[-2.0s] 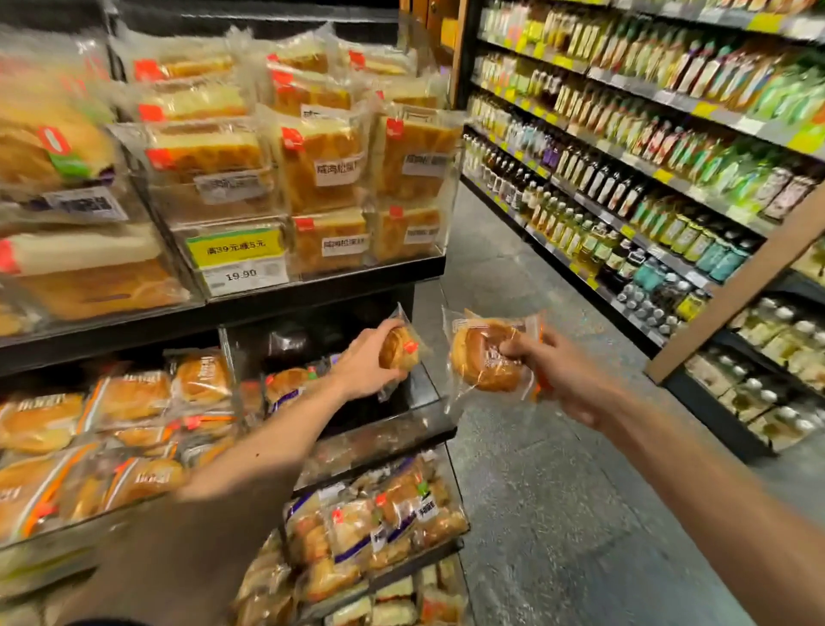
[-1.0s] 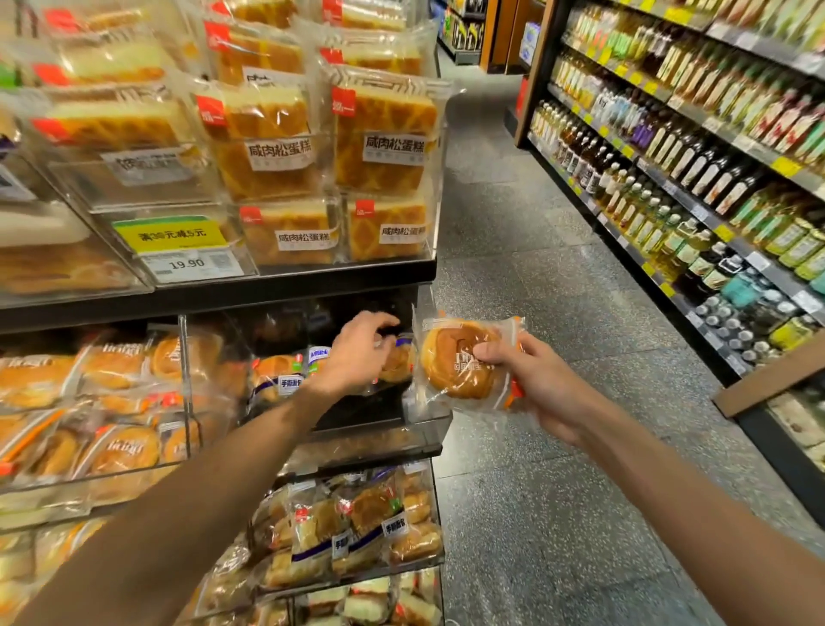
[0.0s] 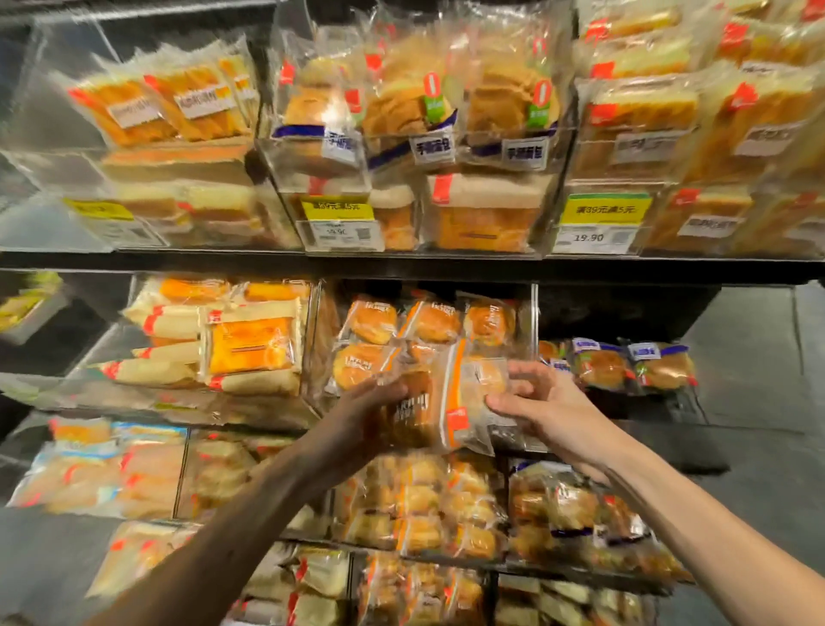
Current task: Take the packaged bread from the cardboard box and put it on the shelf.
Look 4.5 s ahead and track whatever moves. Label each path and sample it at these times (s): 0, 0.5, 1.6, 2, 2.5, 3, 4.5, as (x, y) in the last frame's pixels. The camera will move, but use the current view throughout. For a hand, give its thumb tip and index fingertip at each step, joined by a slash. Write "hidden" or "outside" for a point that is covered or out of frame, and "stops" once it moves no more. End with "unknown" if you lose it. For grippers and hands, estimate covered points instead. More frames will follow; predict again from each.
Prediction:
round bun pack with orange stripe: (432, 400) (324, 353) (371, 329) (464, 344) (470, 365) (470, 382) hidden
left hand: (411, 397)/(424, 386) (307, 341)/(317, 335) (360, 317)/(362, 307) (464, 328)/(439, 310) (456, 361)/(473, 345) (456, 398)/(455, 381) outside
right hand: (487, 410)/(492, 374) (455, 392)/(428, 355) (459, 387)/(435, 388) (467, 386)/(475, 317) (485, 374)/(486, 351) (485, 396)/(494, 385) outside

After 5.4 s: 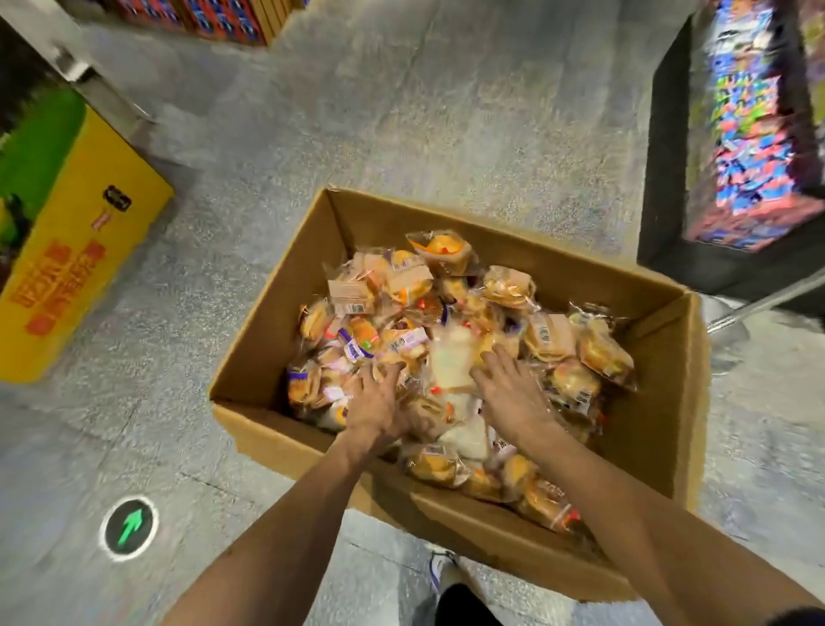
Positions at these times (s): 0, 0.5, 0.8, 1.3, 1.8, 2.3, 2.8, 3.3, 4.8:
sandwich bread pack with purple label: (454, 358) (454, 358) (448, 361) (453, 370) (601, 536) hidden hidden hidden hidden
round bun pack with orange stripe and barcode: (425, 416) (425, 416) (407, 407) (363, 389) (479, 447) outside hidden hidden hidden
round bread pack with blue stripe: hidden hidden hidden (348, 336) outside outside hidden hidden hidden
left hand: (425, 415)/(399, 360) (430, 425)/(418, 366) (413, 422)/(407, 378) (377, 404)/(365, 361) (504, 579)/(503, 435) unknown
right hand: (493, 400)/(474, 362) (465, 396)/(443, 344) (449, 393)/(441, 358) (467, 355)/(456, 355) (631, 524)/(604, 509) unknown

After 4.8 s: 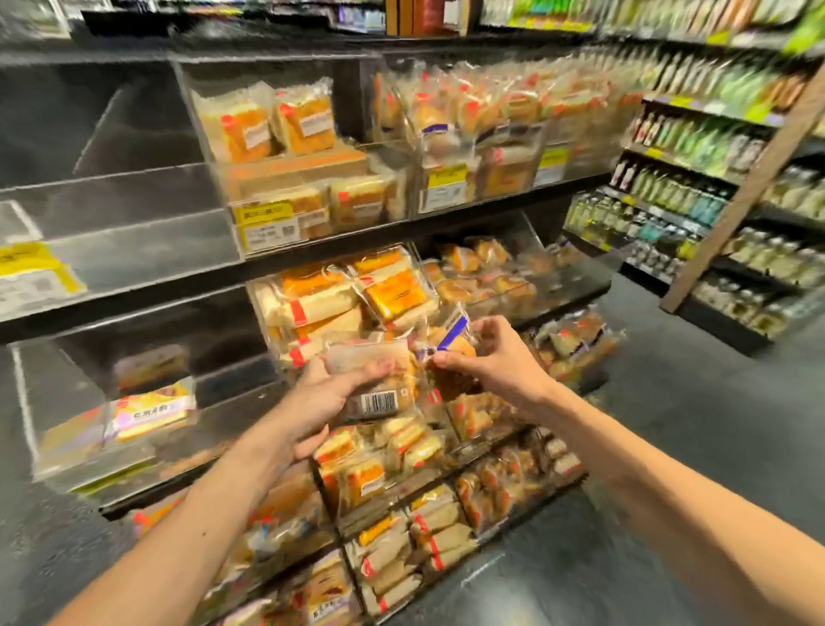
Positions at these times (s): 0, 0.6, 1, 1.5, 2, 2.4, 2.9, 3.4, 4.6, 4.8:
round bun pack with orange stripe and barcode: (371, 381) (629, 338) (639, 286) (573, 235) (555, 252) (568, 244) (601, 232) (570, 254) (450, 253) (473, 241)
round bread pack with blue stripe: (450, 342) (625, 302) (639, 260) (563, 244) (526, 287) (541, 277) hidden hidden (565, 265) hidden
left hand: (398, 364)/(375, 347) (656, 332)/(622, 318) (655, 281)/(633, 273) (600, 228)/(557, 229) (579, 231)/(532, 249) (578, 229)/(550, 236) (606, 244)/(606, 207) (598, 267)/(565, 246) (447, 255)/(435, 249) (464, 228)/(453, 227)
right hand: (435, 358)/(464, 333) (646, 304)/(626, 299) (664, 238)/(642, 251) (581, 248)/(576, 220) (550, 282)/(533, 277) (547, 257)/(550, 264) (613, 218)/(593, 226) (579, 249)/(563, 250) (467, 253)/(463, 244) (489, 243)/(481, 233)

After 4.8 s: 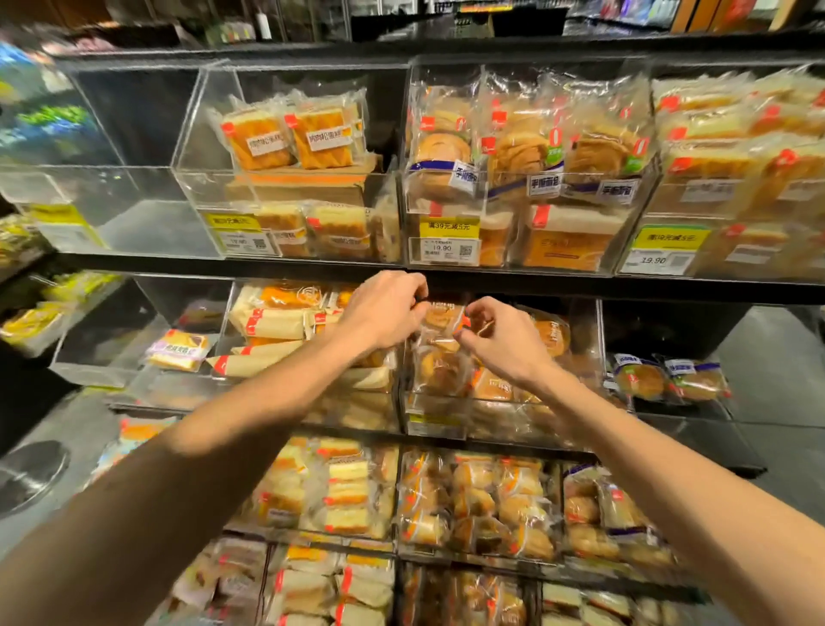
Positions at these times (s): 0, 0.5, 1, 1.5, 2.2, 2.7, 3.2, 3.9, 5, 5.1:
left hand: (427, 301)/(423, 293) outside outside outside outside outside outside outside outside outside
right hand: (457, 330)/(465, 312) (160, 519)/(147, 476) outside outside outside outside outside outside outside outside

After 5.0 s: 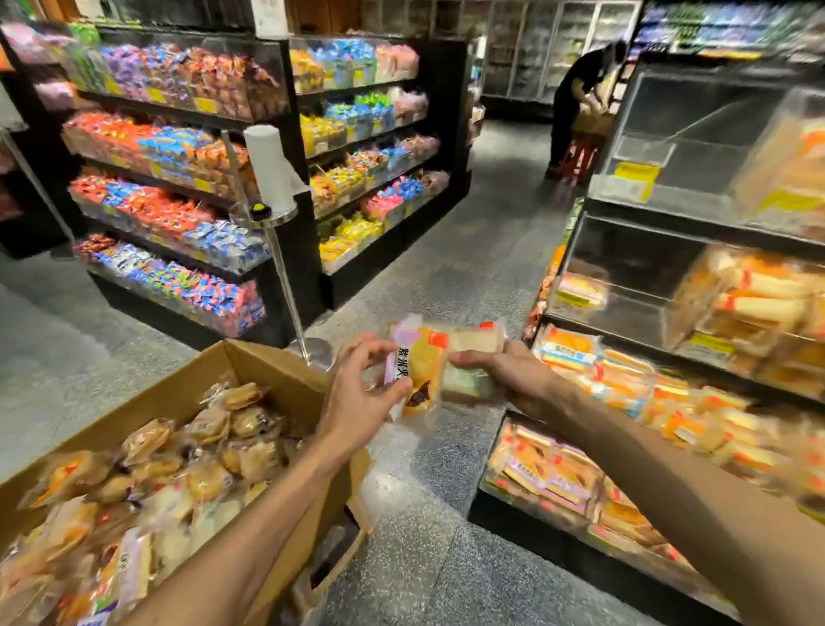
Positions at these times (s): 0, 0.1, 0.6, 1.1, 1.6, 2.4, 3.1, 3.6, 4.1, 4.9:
sandwich bread pack with purple label: (415, 368) (484, 367) (809, 362) (697, 269) (653, 296) (660, 281) stops
sandwich bread pack with purple label: (470, 359) (537, 353) outside (767, 317) (742, 285) (757, 270) (732, 229) (641, 244) (602, 286) (597, 286)
sandwich bread pack with purple label: hidden hidden hidden (734, 344) (713, 312) (735, 303) (731, 254) (705, 271) (702, 273) (694, 262)
sandwich bread pack with purple label: hidden hidden hidden hidden hidden hidden (736, 263) (713, 284) (704, 285) (694, 270)
left hand: (409, 383)/(399, 351) (471, 381)/(469, 345) (799, 388)/(762, 359) (700, 299)/(683, 268) (640, 310)/(653, 291) (754, 253)/(753, 236) (708, 234)/(695, 245) (639, 227)/(629, 237) (606, 284)/(590, 282) (690, 279)/(697, 253)
right hand: (448, 366)/(448, 360) (514, 363)/(516, 351) (785, 376)/(784, 369) (773, 314)/(761, 316) (747, 280)/(732, 292) (761, 271)/(738, 275) (773, 229)/(717, 248) (721, 264)/(715, 262) (710, 265)/(710, 265) (704, 242)/(693, 254)

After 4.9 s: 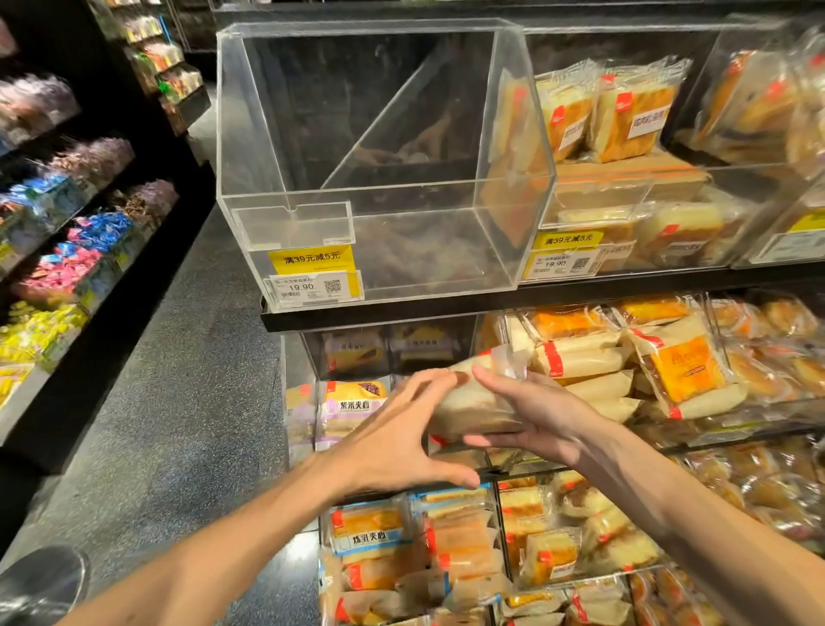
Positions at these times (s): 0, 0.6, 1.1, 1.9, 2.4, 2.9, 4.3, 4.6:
sandwich bread pack with purple label: (472, 398) (418, 392) (437, 440) (439, 442) (439, 442) (439, 442) hidden hidden
sandwich bread pack with purple label: (477, 432) (524, 391) (528, 394) (407, 391) (378, 383) (361, 397) hidden hidden
left hand: (479, 473)/(469, 376) (410, 395)/(411, 386) (426, 435)/(427, 422) (392, 387)/(401, 385) (349, 382)/(345, 360) (330, 409)/(339, 397) unknown
right hand: (471, 376)/(464, 377) (524, 376)/(526, 359) (530, 378)/(526, 361) (445, 414)/(416, 375) (397, 412)/(401, 385) (377, 412)/(373, 388) outside outside

